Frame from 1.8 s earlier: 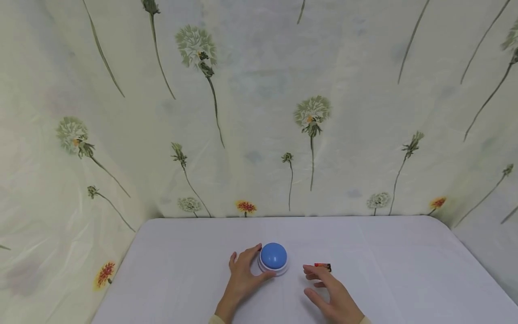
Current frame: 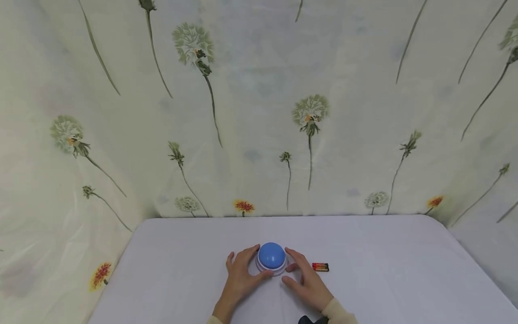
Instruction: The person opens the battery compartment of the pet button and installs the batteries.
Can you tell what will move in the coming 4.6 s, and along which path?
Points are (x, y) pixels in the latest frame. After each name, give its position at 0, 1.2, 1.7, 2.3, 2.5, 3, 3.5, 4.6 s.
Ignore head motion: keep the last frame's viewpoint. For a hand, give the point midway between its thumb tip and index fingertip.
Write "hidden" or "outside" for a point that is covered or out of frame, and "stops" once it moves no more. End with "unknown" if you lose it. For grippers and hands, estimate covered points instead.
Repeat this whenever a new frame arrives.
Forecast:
right hand: (292, 258) (281, 253) (282, 253) (285, 253) (284, 254) (285, 255) (290, 253) (291, 257)

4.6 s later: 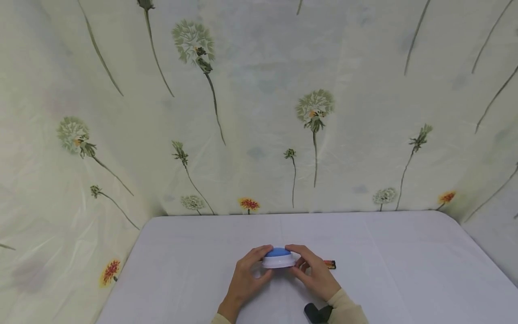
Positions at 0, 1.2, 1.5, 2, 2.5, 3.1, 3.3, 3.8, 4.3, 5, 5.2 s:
right hand: (297, 254) (297, 252) (297, 251) (296, 252) (295, 257) (294, 261) (294, 261) (295, 263) (296, 257) (292, 268) (292, 268)

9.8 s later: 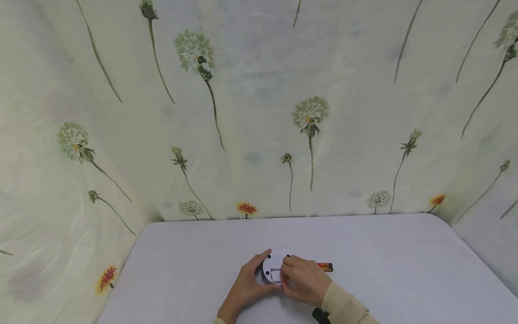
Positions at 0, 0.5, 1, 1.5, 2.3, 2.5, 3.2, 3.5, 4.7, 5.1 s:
white battery compartment cover: (277, 275) (282, 279) (288, 282) (291, 285) (299, 290) (301, 297) (305, 308) (306, 310) (312, 312) (312, 312)
right hand: (293, 278) (300, 282) (304, 285) (307, 288) (314, 294) (317, 299) (320, 310) (321, 312) (331, 285) (334, 274)

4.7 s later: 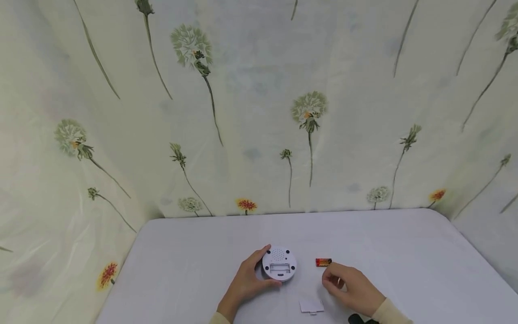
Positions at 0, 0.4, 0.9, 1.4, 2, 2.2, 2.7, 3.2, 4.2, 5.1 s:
right hand: (330, 279) (334, 269) (334, 263) (333, 263) (331, 262) (331, 262) (333, 262) (333, 265) (336, 261) (323, 259)

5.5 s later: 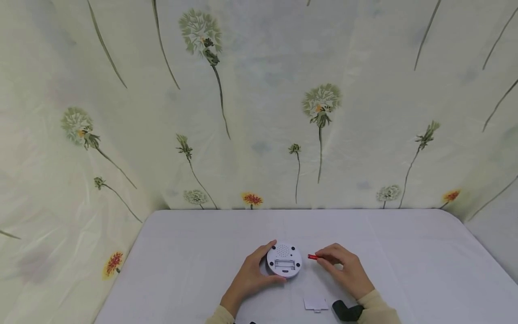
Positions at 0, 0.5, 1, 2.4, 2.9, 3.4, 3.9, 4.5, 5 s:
red and black battery: (315, 257) (307, 258) (298, 260) (289, 264) (286, 263) (285, 263) (283, 263) stops
right hand: (324, 255) (316, 255) (308, 257) (299, 260) (297, 259) stops

